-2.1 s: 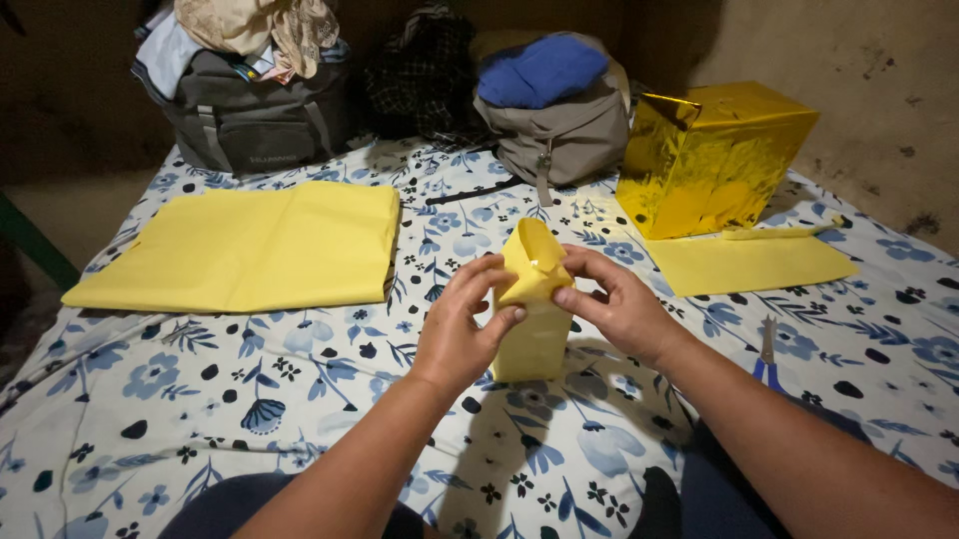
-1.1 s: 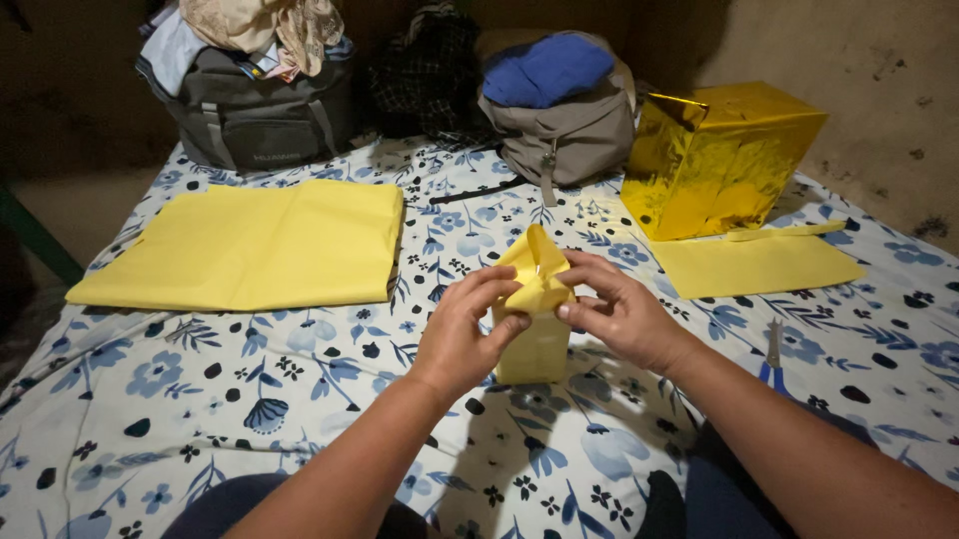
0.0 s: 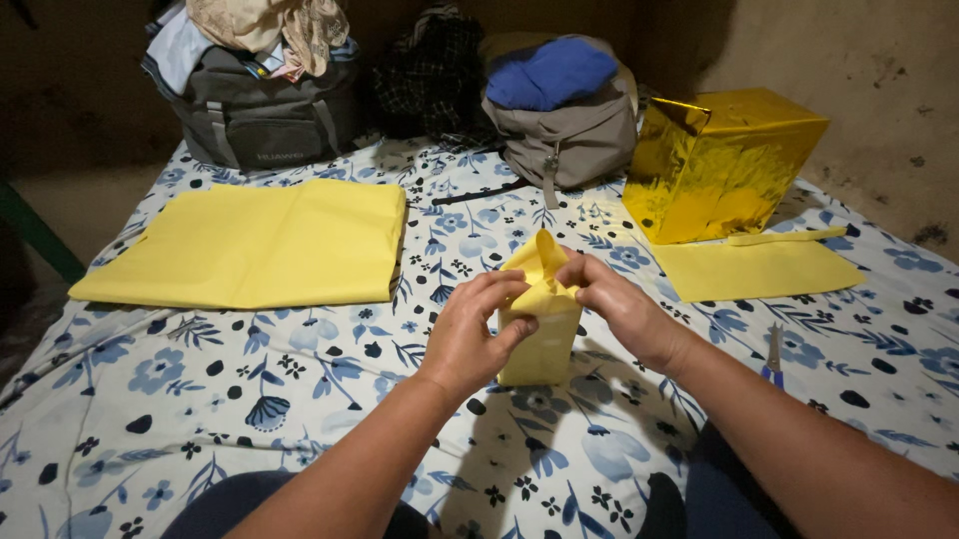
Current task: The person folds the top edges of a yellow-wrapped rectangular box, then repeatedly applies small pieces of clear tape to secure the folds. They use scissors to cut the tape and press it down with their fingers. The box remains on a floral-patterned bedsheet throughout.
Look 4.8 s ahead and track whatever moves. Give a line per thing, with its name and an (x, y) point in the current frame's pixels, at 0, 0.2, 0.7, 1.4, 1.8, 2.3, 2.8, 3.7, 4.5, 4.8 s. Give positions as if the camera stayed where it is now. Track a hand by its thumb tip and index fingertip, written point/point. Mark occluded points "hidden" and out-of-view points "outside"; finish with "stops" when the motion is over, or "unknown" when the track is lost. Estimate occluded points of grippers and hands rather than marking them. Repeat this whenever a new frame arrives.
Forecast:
left hand: (532, 326)/(522, 291) (530, 325)/(523, 291) (542, 329)/(529, 285) (539, 327)/(529, 289) (539, 326)/(527, 291) (544, 321)/(527, 284) (537, 326)/(538, 301) (535, 320)/(526, 303) (539, 316)/(531, 292) (541, 306)/(531, 289)
right hand: (582, 294)/(558, 286) (578, 291)/(551, 288) (565, 289)/(561, 296) (552, 307)/(544, 306) (549, 302)/(540, 298) (536, 305)/(531, 297) (534, 307)/(530, 294) (563, 280)/(548, 276) (555, 281)/(537, 281) (565, 271)/(552, 267)

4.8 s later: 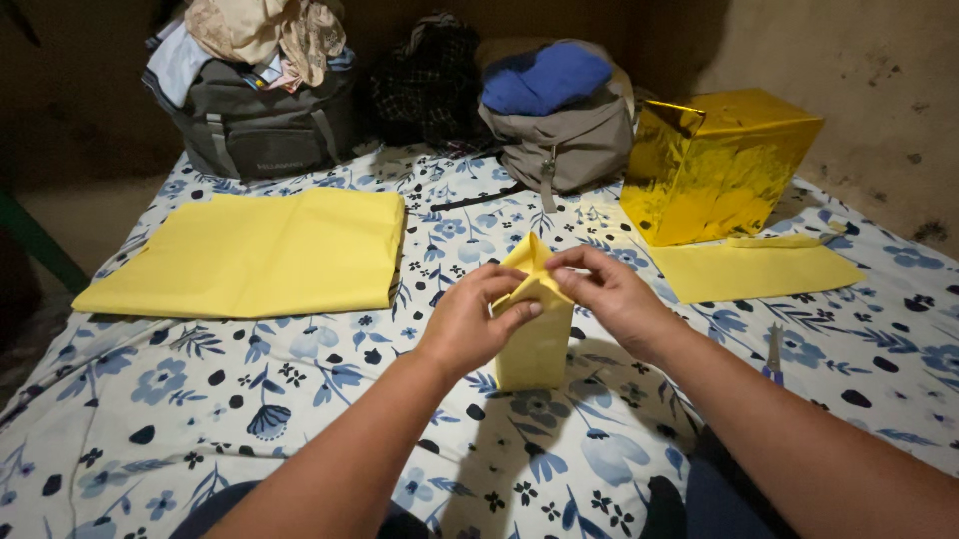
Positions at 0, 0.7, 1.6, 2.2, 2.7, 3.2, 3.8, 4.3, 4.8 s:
small box wrapped in yellow paper: (533, 322) (537, 320) (545, 309) (554, 315) (532, 321) (542, 326) (534, 322) (529, 324) (526, 325)
roll of clear tape: hidden hidden (638, 319) (624, 295) (561, 285) (595, 230) (542, 246) (527, 269) (509, 278)
left hand: (538, 310)/(528, 293) (542, 302)/(534, 286) (553, 296)/(540, 279) (558, 304)/(549, 288) (524, 310)/(512, 291) (551, 312)/(538, 287) (542, 305)/(532, 273) (507, 286)/(507, 279) (512, 292)/(507, 283)
right hand: (561, 275)/(549, 271) (572, 293)/(556, 284) (636, 319)/(658, 342) (638, 293)/(632, 299) (575, 283)/(564, 289) (601, 234)/(592, 234) (545, 247)/(525, 247) (534, 265)/(525, 263) (524, 275)/(516, 258)

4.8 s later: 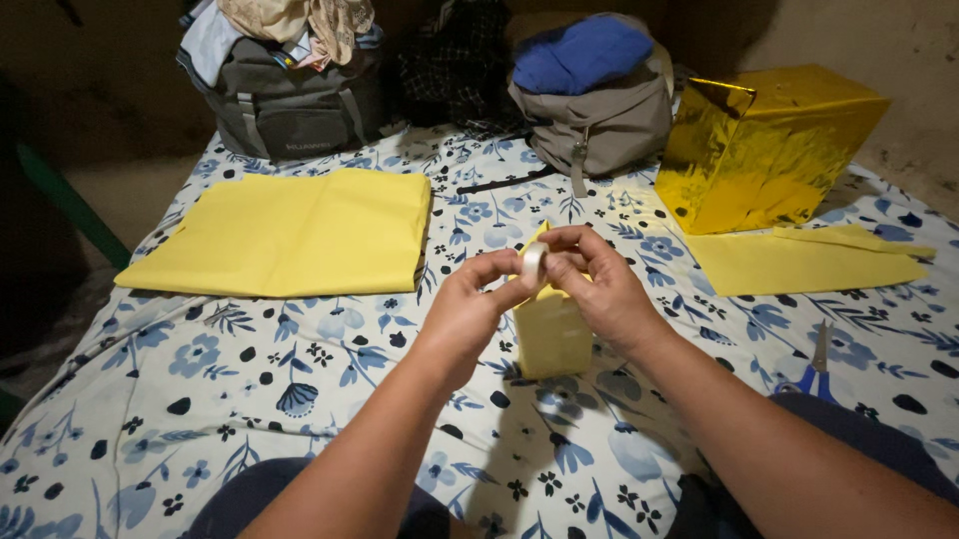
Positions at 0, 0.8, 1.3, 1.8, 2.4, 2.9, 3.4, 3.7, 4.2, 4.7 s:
roll of clear tape: (535, 265) (517, 267) (511, 279) (507, 284) (507, 286) (550, 261) (585, 246) (626, 237) (633, 239) (645, 238)
left hand: (537, 279)/(533, 270) (509, 275)/(506, 265) (498, 268)/(502, 256) (489, 269)/(497, 259) (500, 260)/(496, 252) (538, 223)/(529, 234) (565, 212)/(563, 233) (595, 215)/(590, 244) (605, 226)/(601, 245) (592, 223)/(601, 237)
right hand: (550, 261)/(543, 244) (530, 271)/(524, 249) (523, 278)/(512, 257) (516, 279)/(504, 263) (520, 281)/(507, 265) (561, 256)/(551, 243) (627, 216)/(594, 231) (616, 234)/(616, 228) (641, 230)/(634, 227) (664, 226)/(651, 228)

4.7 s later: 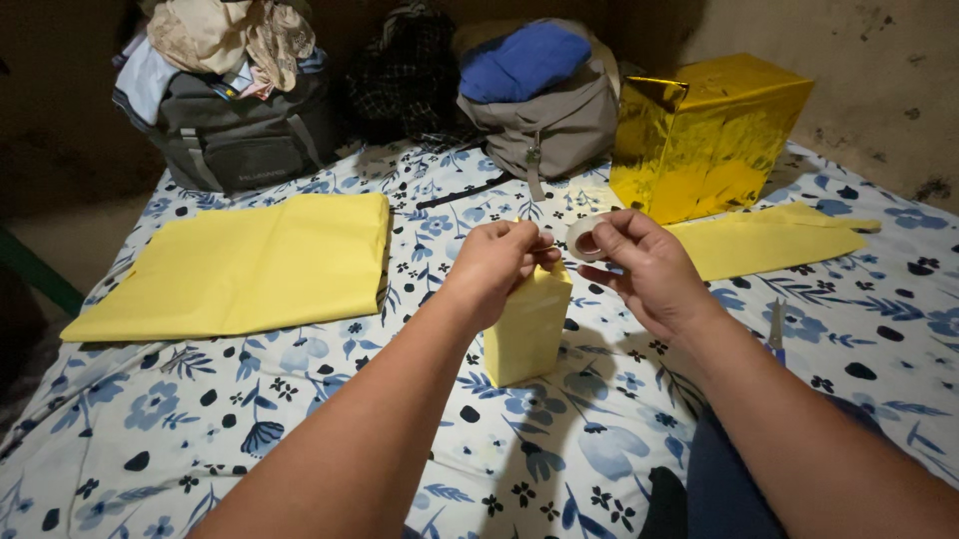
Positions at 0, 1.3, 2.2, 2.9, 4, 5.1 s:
roll of clear tape: (589, 238) (594, 233) (612, 231) (598, 261) (580, 257) (578, 261)
blue-handled scissors: (776, 341) (776, 341) (776, 341) hidden (753, 319) (619, 219)
left hand: (537, 228)/(548, 241) (555, 236)/(550, 232) (560, 249)/(570, 250) (556, 240)/(574, 246) (555, 231)/(565, 240) (544, 235)/(556, 239)
right hand: (604, 225)/(594, 228) (600, 219)/(574, 217) (637, 213)/(625, 201) (658, 257)/(646, 263) (753, 355)/(790, 347) (608, 244)/(598, 246)

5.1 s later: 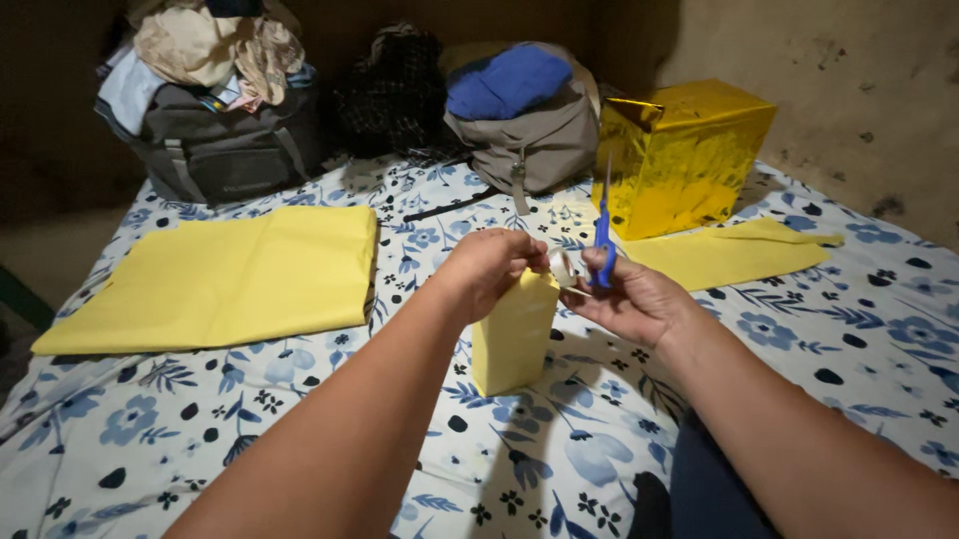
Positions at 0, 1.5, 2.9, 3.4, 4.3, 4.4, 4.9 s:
roll of clear tape: (563, 269) (570, 261) (551, 234) (545, 225) (556, 243) (556, 243) (564, 247)
blue-handled scissors: (602, 228) (572, 224) (586, 288) (583, 283) (558, 216) (557, 213) (588, 195)
left hand: (532, 244)/(542, 248) (528, 243)/(546, 251) (504, 226)/(516, 229) (503, 220)/(513, 226) (515, 230)/(526, 234) (517, 230)/(526, 234) (517, 232)/(534, 239)
right hand: (592, 253)/(583, 255) (571, 237)/(570, 253) (635, 303)/(600, 356) (625, 297)/(588, 349) (562, 242)/(576, 225) (561, 240)/(576, 222) (582, 227)/(581, 229)

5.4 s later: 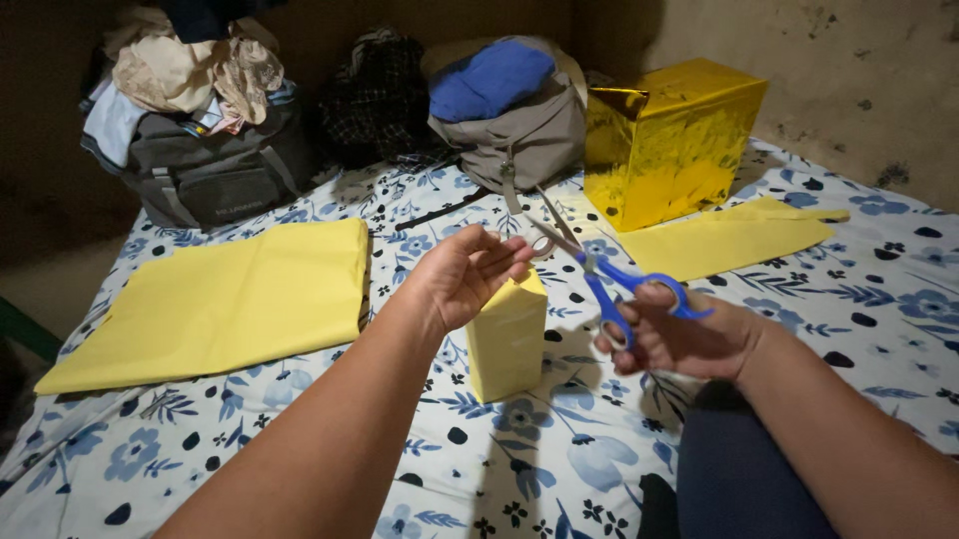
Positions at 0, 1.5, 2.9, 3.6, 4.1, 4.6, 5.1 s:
roll of clear tape: (541, 243) (549, 241) (606, 389) stops
blue-handled scissors: (593, 266) (555, 266) (631, 330) stops
left hand: (491, 238)/(502, 242) (501, 241)/(505, 243) (505, 238)/(512, 239) (501, 234)/(516, 240) (490, 220)/(508, 243) (418, 232)/(433, 237) (474, 303)/(479, 296)
right hand: (643, 291)/(628, 335) (598, 271)/(577, 328) (604, 285)/(604, 286) (514, 236)/(520, 224) (555, 217)/(550, 228) (536, 237)/(530, 246) (526, 243)/(517, 254)

